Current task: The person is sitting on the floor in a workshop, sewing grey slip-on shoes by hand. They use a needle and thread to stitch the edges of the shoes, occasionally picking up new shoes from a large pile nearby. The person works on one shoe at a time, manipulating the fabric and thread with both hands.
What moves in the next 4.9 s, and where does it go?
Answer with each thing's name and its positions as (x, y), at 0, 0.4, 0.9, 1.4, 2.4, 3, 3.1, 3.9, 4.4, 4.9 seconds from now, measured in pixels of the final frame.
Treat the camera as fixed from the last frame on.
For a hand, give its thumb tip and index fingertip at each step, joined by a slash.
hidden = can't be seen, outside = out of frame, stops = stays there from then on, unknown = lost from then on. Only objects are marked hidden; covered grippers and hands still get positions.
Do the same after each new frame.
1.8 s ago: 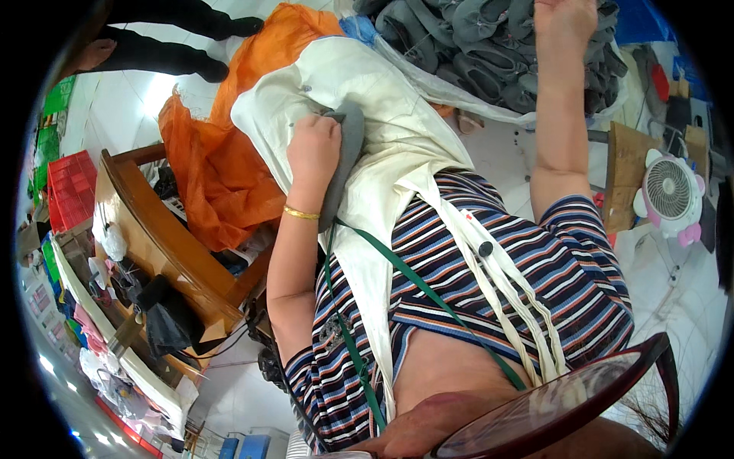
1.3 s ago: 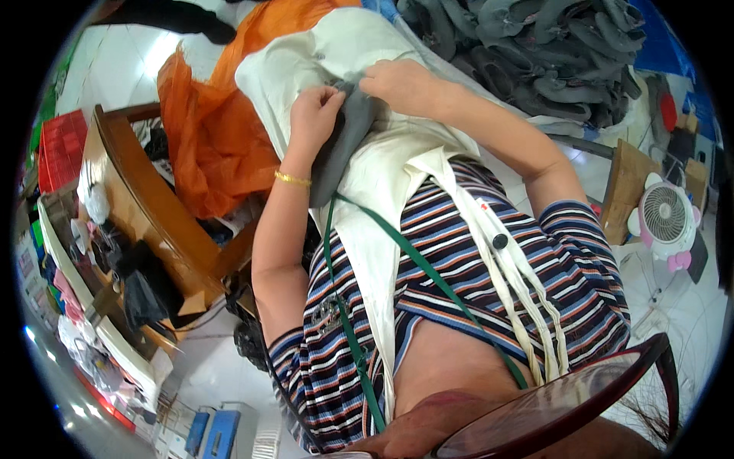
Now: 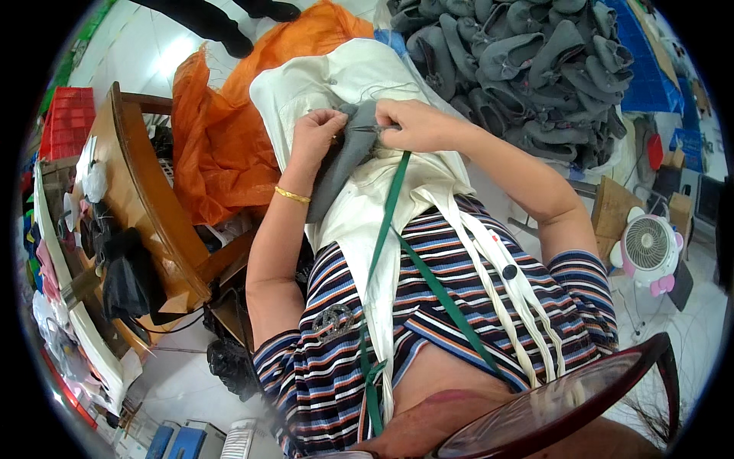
grey slip-on shoe: (345, 155) (351, 168) (352, 167) (353, 162) (365, 151) (339, 128) (342, 114) hidden hidden hidden
sewing needle with grey thread: hidden hidden hidden hidden (433, 68) hidden hidden hidden (513, 56) (402, 96)
small scissors on green ribbon: (369, 129) (370, 127) (365, 125) (384, 163) (397, 156) stops
left hand: (345, 116)/(344, 119) (352, 124)/(354, 129) (354, 126)/(356, 129) (353, 124)/(356, 124) (375, 150)/(372, 153) (357, 154)/(347, 134) (362, 145)/(357, 121) (320, 125)/(324, 114) (322, 125)/(324, 114) (351, 148)/(342, 139)
right hand: (382, 140)/(391, 132) (374, 137)/(391, 127) (373, 135)/(388, 129) (383, 158)/(388, 143) (440, 82)/(432, 80) (377, 110)/(386, 105) (386, 111)/(392, 112) (646, 62)/(638, 55) (529, 42)/(521, 36) (406, 98)/(403, 101)

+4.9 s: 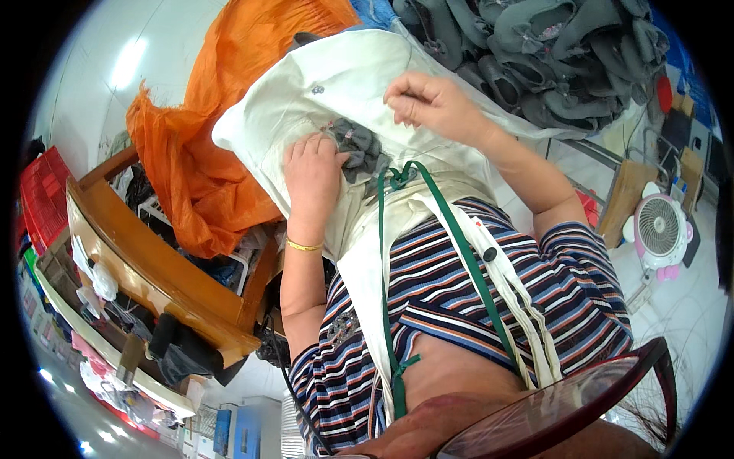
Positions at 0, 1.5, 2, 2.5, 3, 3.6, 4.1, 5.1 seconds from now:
small grey fabric bow: hidden hidden (345, 175) (345, 181) (357, 195) (365, 203) (370, 206) (330, 172)
sewing needle with grey thread: (387, 101) (509, 63) (350, 163) (360, 148) (358, 185) (358, 192) (363, 192) (332, 165)
left hand: (344, 155)/(332, 149) (366, 169)/(356, 166) (355, 183)/(347, 172) (343, 191)/(339, 176) (345, 200)/(344, 189) (351, 206)/(351, 195) (360, 210)/(357, 198) (343, 172)/(339, 162)
right hand: (391, 104)/(388, 105) (536, 52)/(533, 47) (356, 170)/(353, 164) (364, 160)/(353, 151) (376, 185)/(364, 184) (373, 190)/(363, 191) (373, 197)/(374, 196) (347, 167)/(339, 156)

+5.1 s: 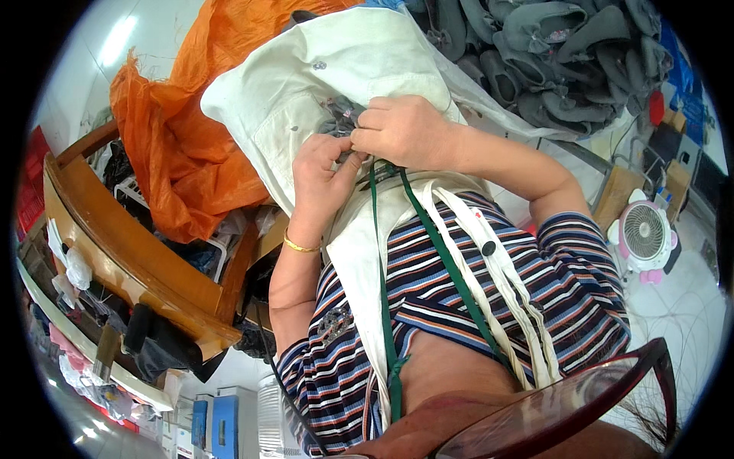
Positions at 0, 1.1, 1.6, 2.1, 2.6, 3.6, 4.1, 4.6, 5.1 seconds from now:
grey slip-on shoe: hidden (294, 10) (294, 10) (255, 59) hidden (214, 292) (259, 216) (250, 210) (261, 205)
small grey fabric bow: (346, 154) (349, 105) (375, 46) (361, 43) (352, 50) (311, 197) (313, 182) stops
sewing needle with grey thread: (351, 147) (360, 102) (392, 38) (376, 36) (373, 40) (308, 173) (331, 158) (321, 159) (321, 159)
left hand: (358, 155)/(355, 143) (350, 118)/(343, 106) (267, 73)/(269, 73) (293, 84)/(287, 90) (121, 142)/(123, 117) (302, 184)/(298, 176) (310, 161)/(303, 153) (304, 161)/(301, 156) (307, 163)/(304, 160)
right hand: (368, 151)/(361, 138) (373, 108)/(360, 89) (397, 40)/(392, 38) (384, 39)/(376, 33) (379, 39)/(376, 41) (324, 196)/(320, 186) (340, 164)/(338, 164) (335, 167)/(333, 165) (332, 168)/(334, 168)

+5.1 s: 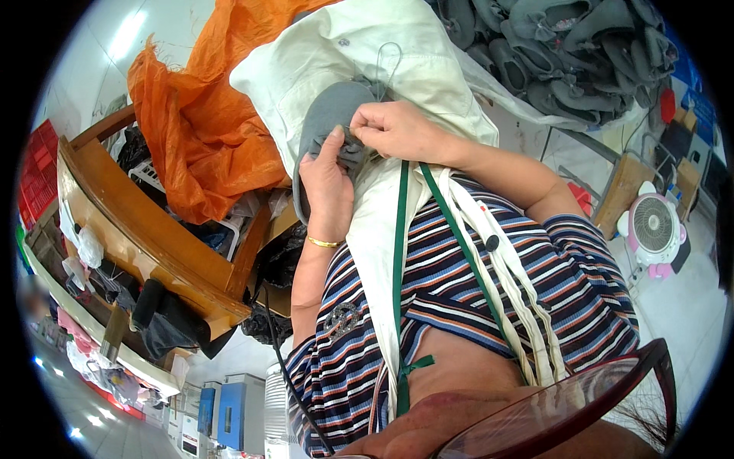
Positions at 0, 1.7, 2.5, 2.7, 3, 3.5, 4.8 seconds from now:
grey slip-on shoe: (322, 134) (334, 133) (350, 153) (379, 122) (428, 130) (493, 157) (471, 137)
small grey fabric bow: (342, 147) (349, 146) (336, 133) (323, 98) (393, 115) (395, 144) (379, 131)
sewing needle with grey thread: (350, 127) (352, 127) (380, 83) (522, 10) (585, 51) (413, 91) (390, 134)
left hand: (337, 130)/(333, 128) (341, 129)/(341, 125) (356, 120)/(350, 132) (346, 94)/(328, 104) (406, 130)/(386, 121) (388, 151)/(383, 140) (373, 140)/(381, 133)
right hand: (360, 135)/(361, 136) (358, 126)/(361, 120) (379, 70)/(370, 82) (530, 5)/(539, 24) (603, 52)/(603, 63) (418, 98)/(411, 94) (410, 139)/(396, 132)

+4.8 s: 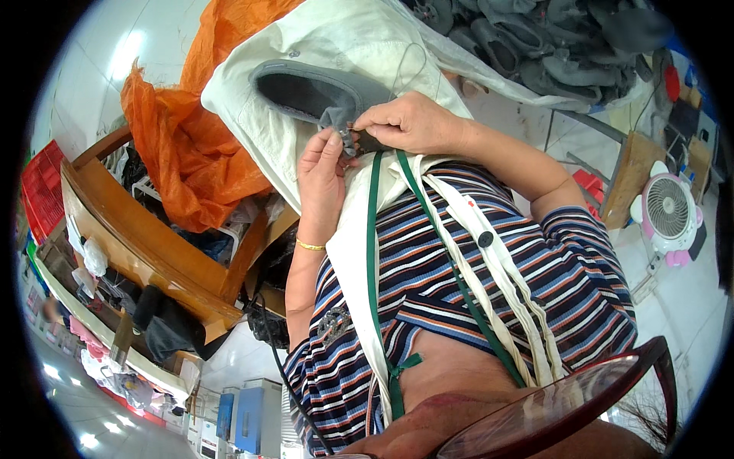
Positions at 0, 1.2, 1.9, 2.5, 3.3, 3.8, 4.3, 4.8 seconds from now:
grey slip-on shoe: (325, 98) (310, 97) (326, 100) (328, 108) (331, 93) (325, 99) stops
small grey fabric bow: (341, 127) (355, 125) (337, 127) (336, 131) (359, 134) stops
sewing needle with grey thread: (352, 129) (345, 120) (338, 110) (331, 89) outside hidden (360, 93) (350, 128)
left hand: (335, 137)/(344, 129) (351, 134)/(356, 129) (333, 137)/(333, 130) (326, 139)/(327, 138) (347, 146)/(344, 133) (350, 149)/(346, 141) stops
right hand: (373, 131)/(358, 126) (346, 125)/(346, 108) (357, 129)/(354, 118) (338, 101)/(330, 97) (376, 49)/(374, 74) unknown

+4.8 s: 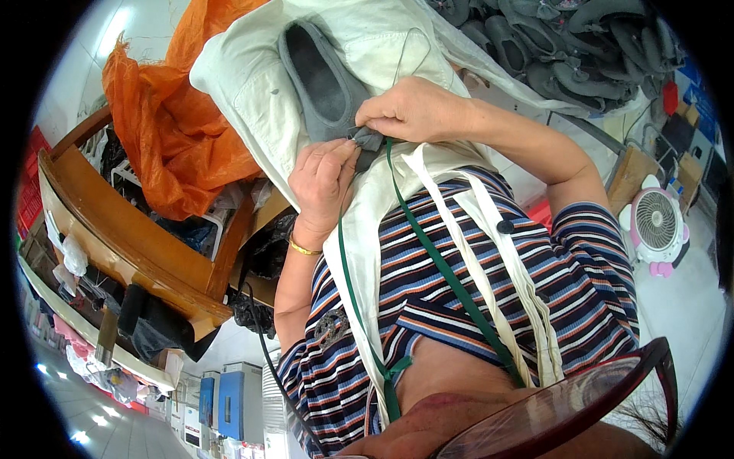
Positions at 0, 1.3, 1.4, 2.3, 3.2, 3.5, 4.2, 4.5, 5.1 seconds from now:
small grey fabric bow: (362, 139) (359, 144) (362, 144) (354, 135) (345, 138) (343, 142) (346, 140) (345, 139) (340, 141)
sewing needle with grey thread: (356, 127) (342, 131) (335, 132) hidden (350, 133) stops
left hand: (354, 152)/(351, 147) (353, 153)/(352, 144) (352, 153)/(351, 143) (345, 150)/(340, 139) (344, 149)/(335, 145) stops
right hand: (374, 126)/(364, 124) (342, 128)/(340, 121) (339, 129)/(339, 122) unknown

